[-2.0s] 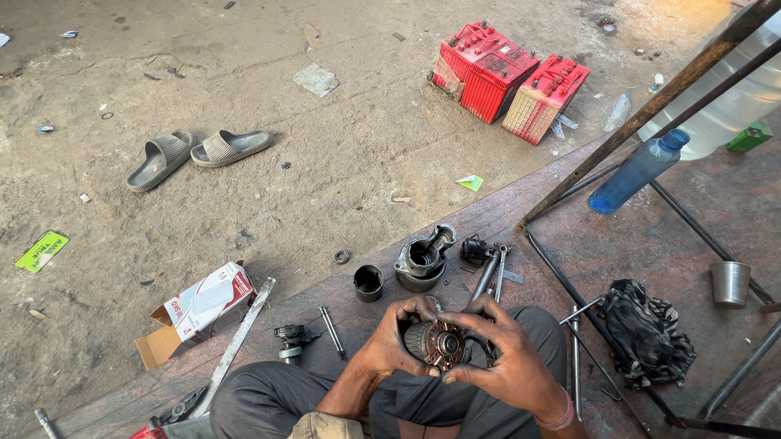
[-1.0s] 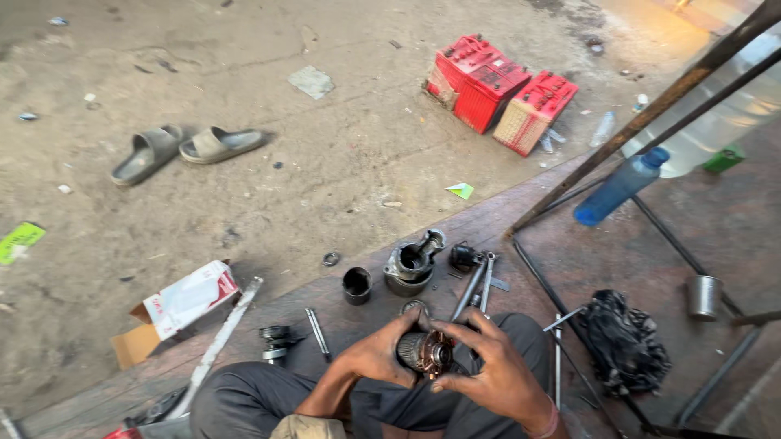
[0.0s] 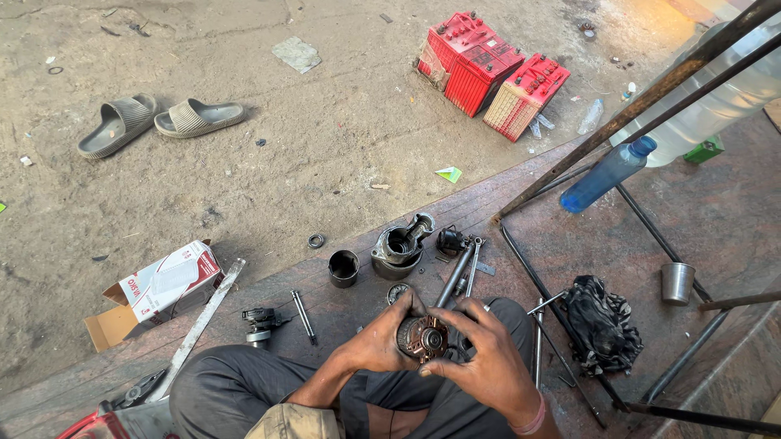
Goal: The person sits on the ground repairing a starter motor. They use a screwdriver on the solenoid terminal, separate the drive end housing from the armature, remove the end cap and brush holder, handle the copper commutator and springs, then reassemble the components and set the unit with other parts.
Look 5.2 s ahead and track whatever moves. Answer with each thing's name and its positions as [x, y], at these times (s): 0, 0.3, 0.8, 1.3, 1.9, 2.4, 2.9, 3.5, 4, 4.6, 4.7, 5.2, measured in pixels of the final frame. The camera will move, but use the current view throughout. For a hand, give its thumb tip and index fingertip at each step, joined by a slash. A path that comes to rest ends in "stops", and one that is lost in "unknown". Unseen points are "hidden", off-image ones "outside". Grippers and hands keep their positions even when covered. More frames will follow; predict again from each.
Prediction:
starter armature with copper brush holder: [423, 338] [424, 328] [416, 318] [426, 341] [427, 330] [412, 329] [410, 318] [408, 315] [406, 318] [406, 324] stops
left hand: [424, 368]/[420, 314] [428, 344]/[416, 301] [414, 345]/[415, 301] [415, 373]/[425, 295] [434, 359]/[421, 305] [418, 359]/[412, 308] [416, 335]/[413, 303] [417, 333]/[379, 253] [401, 339]/[378, 250] [410, 357]/[389, 251] [412, 353]/[379, 251] [420, 353]/[398, 249]
right hand: [423, 374]/[433, 311] [415, 357]/[440, 303] [431, 369]/[430, 296] [435, 387]/[422, 315] [420, 358]/[437, 306] [422, 371]/[423, 303] [407, 346]/[431, 301] [407, 346]/[433, 282] [393, 345]/[409, 288] [404, 359]/[421, 297] [397, 350]/[429, 298] [414, 362]/[424, 294]

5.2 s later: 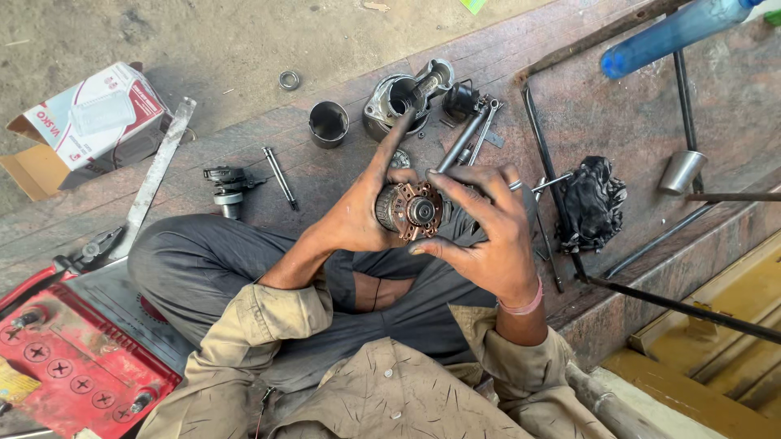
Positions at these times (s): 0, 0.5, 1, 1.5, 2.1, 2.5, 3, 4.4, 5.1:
starter armature with copper brush holder: [410, 210] [406, 220] [410, 230] [409, 227] [411, 229] [410, 232] [409, 240] [381, 171] [399, 175]
short flat metal blade: hidden hidden hidden hidden hidden hidden hidden [408, 240] [443, 241]
left hand: [417, 237]/[406, 112] [415, 232]/[411, 117] [406, 244]/[415, 137] [415, 254]/[433, 144] [416, 259]/[439, 156] [412, 265]/[446, 169] [413, 268]/[456, 179] [405, 218]/[392, 115] [385, 196]/[417, 142]
right hand: [413, 253]/[437, 178] [398, 263]/[433, 195] [401, 283]/[409, 198] [403, 277]/[408, 197] [401, 276]/[410, 195] [407, 277]/[412, 199] [406, 285]/[415, 210] [415, 220]/[403, 211] [447, 229]/[443, 215]

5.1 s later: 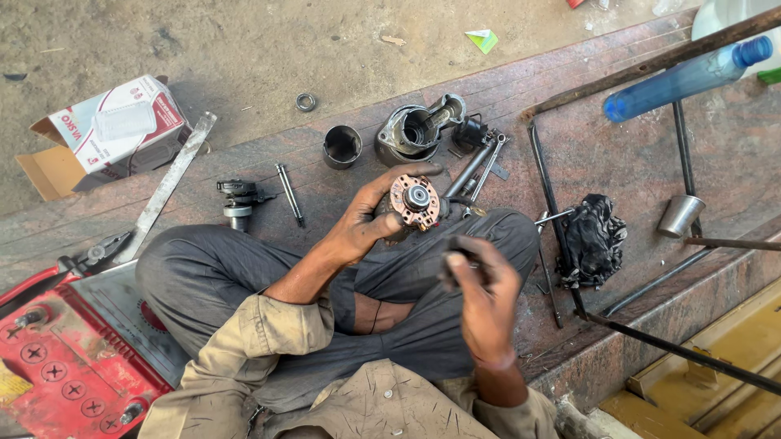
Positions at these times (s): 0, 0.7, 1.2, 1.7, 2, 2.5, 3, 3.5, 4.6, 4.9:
starter armature with copper brush holder: [411, 204] [398, 196] [393, 195] [395, 206] stops
short flat metal blade: [449, 271] [496, 244] [419, 233] [413, 226] [405, 232] [402, 242] [493, 275] [423, 248] [409, 239] [411, 237]
left hand: [397, 224]/[430, 172] [374, 155]/[425, 175] [372, 156]/[415, 172] [371, 172]/[414, 177] [367, 172]/[408, 183] [363, 169]/[407, 183] [367, 165]/[410, 173] [367, 168]/[411, 176] [372, 174]/[409, 177] [370, 174]/[410, 178]
right hand: [453, 259]/[450, 245] [489, 252]/[495, 229] [417, 243]/[424, 226] [410, 239]/[414, 223] [403, 243]/[407, 228] [403, 247]/[404, 230] [465, 260]/[481, 251] [427, 257]/[419, 241] [409, 246]/[409, 225] [412, 241]/[411, 221]

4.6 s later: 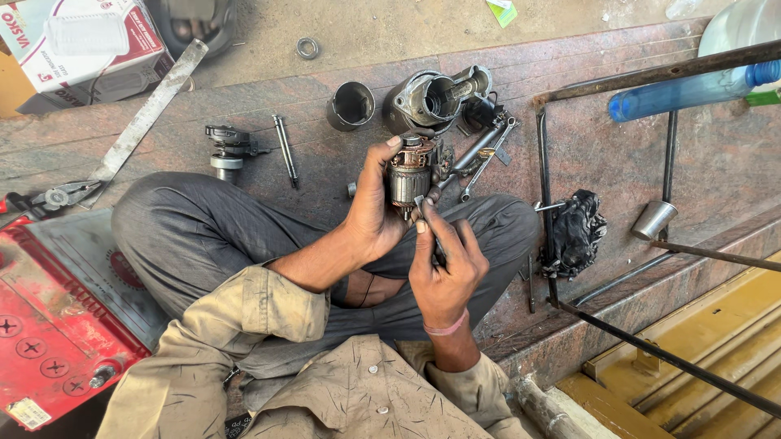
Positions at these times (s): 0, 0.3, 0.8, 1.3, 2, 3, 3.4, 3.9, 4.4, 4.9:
starter armature with copper brush holder: [410, 174] [408, 174] [408, 177] [407, 177] [400, 174] [408, 168] [412, 169] [413, 172] [418, 187] [365, 137]
short flat metal blade: [425, 216] [427, 214] [428, 212] [429, 212] [432, 215] [426, 219] [424, 217] [427, 220] [433, 233] [367, 210]
left hand: [394, 140]/[430, 149] [391, 140]/[430, 151] [391, 142]/[429, 157] [390, 142]/[426, 157] [379, 138]/[424, 154] [383, 138]/[417, 131] [372, 144]/[413, 127] [387, 149]/[417, 130] [404, 178]/[432, 149] [340, 134]/[373, 81]
right hand: [423, 222]/[428, 201] [427, 218]/[430, 197] [427, 218]/[428, 195] [421, 218]/[424, 197] [421, 219]/[422, 197] [420, 217]/[424, 198] [424, 215]/[429, 196] [423, 218]/[426, 203] [421, 222]/[421, 211] [368, 217]/[359, 202]

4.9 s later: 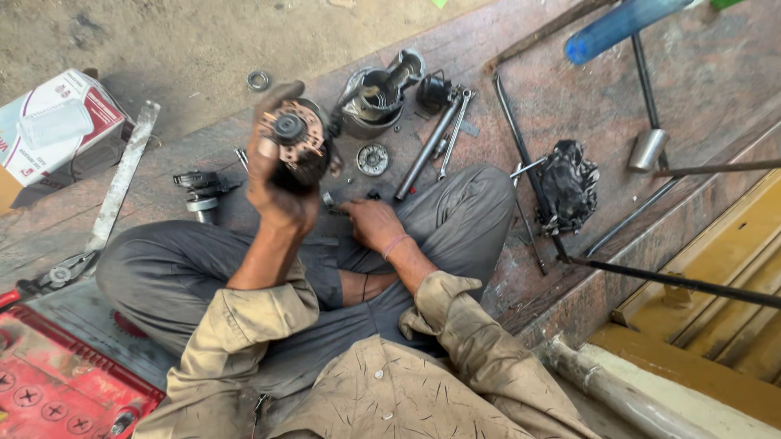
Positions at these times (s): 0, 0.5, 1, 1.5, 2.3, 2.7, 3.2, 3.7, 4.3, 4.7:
starter armature with copper brush holder: [297, 143] [299, 148] [332, 166] [333, 164] [305, 145] [310, 149] [306, 177] [295, 172] [289, 166] [289, 166]
round metal end cap: [372, 159] [372, 159] hidden hidden [366, 150] [375, 155] [381, 142] [384, 146] stops
left hand: [266, 145]/[293, 90] [269, 149]/[309, 105] [302, 164]/[347, 125] [294, 144]/[354, 120] [257, 114]/[318, 97] [263, 115]/[325, 101] [300, 142]/[308, 150] [281, 139]/[281, 153] [292, 135]/[269, 146] [289, 140]/[268, 151]
right hand: [354, 221]/[343, 209] [369, 191]/[367, 185] [366, 170]/[378, 140] [362, 171]/[377, 141] [398, 142]/[374, 142] [405, 152]/[381, 150] [410, 138]/[380, 141] [408, 137]/[380, 140] [403, 140]/[382, 143] [400, 140]/[378, 143]

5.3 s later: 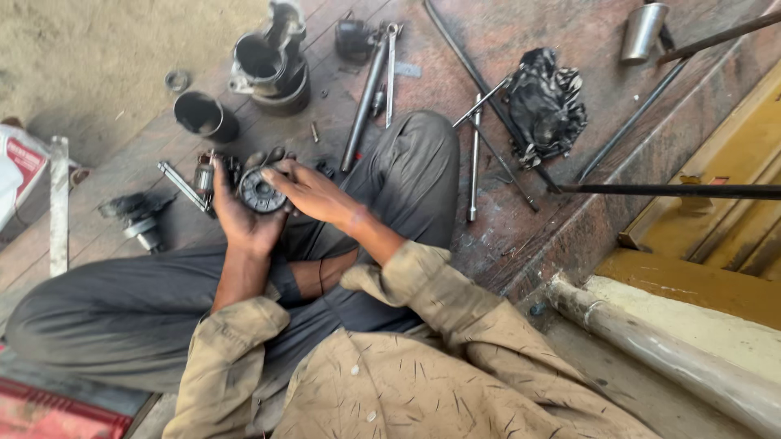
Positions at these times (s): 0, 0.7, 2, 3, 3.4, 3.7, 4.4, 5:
round metal end cap: [261, 189] [269, 189] [274, 164] [297, 164] [295, 163] [306, 174] [290, 178] [282, 171]
black and white patterned rag: [543, 106] [544, 103] [463, 29] [344, 94] [347, 97] stops
left hand: [213, 162]/[260, 154] [234, 162]/[269, 156] [215, 123]/[286, 123] [279, 131]/[305, 141] [271, 138]/[299, 143] [295, 146]/[312, 154] [233, 129]/[299, 138] [226, 133]/[290, 136]
right hand: [266, 175]/[264, 172] [587, 86]/[590, 91] [441, 68]/[449, 40] [300, 193]/[303, 156] [296, 202]/[297, 151] [297, 198]/[296, 149] [307, 165]/[309, 139] [298, 198]/[269, 158]

